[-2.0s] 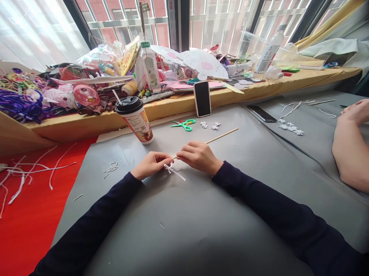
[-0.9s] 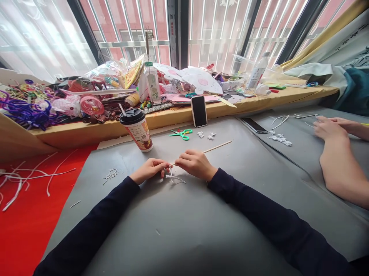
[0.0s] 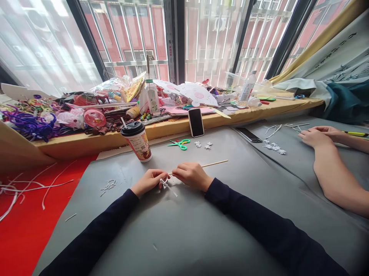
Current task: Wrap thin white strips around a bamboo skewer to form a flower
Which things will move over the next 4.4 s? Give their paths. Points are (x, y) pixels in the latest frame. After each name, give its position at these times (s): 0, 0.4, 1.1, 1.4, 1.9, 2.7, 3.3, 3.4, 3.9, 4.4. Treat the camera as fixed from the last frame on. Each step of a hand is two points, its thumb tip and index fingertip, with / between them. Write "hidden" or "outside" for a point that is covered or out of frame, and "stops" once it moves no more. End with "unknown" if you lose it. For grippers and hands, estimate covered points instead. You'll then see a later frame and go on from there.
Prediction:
bamboo skewer: (202, 166) (201, 170) (201, 171) (201, 172) (202, 176) (203, 176) (198, 164) stops
right hand: (175, 175)/(175, 174) (174, 175)/(174, 174) (173, 177)/(172, 176) (173, 177)/(172, 177) (176, 177)/(167, 173) (174, 174)/(171, 172) (174, 174)/(174, 174) stops

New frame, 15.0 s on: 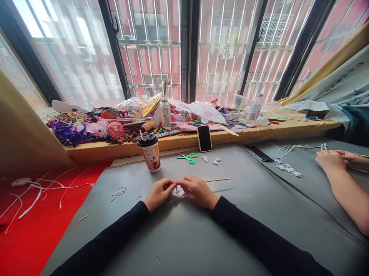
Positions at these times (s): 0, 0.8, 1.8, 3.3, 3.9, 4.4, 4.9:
bamboo skewer: (205, 181) (207, 180) (209, 187) stops

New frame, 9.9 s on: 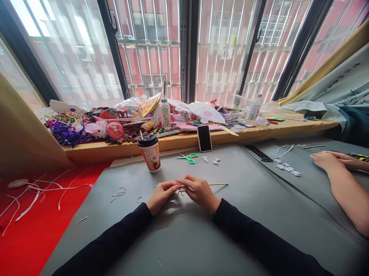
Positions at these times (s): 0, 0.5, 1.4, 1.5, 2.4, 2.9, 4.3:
right hand: (183, 186)/(177, 180) (184, 186)/(179, 184) (183, 186)/(177, 184) (184, 186)/(177, 185) (183, 187)/(178, 184) (184, 187)/(183, 185) (185, 188)/(177, 184)

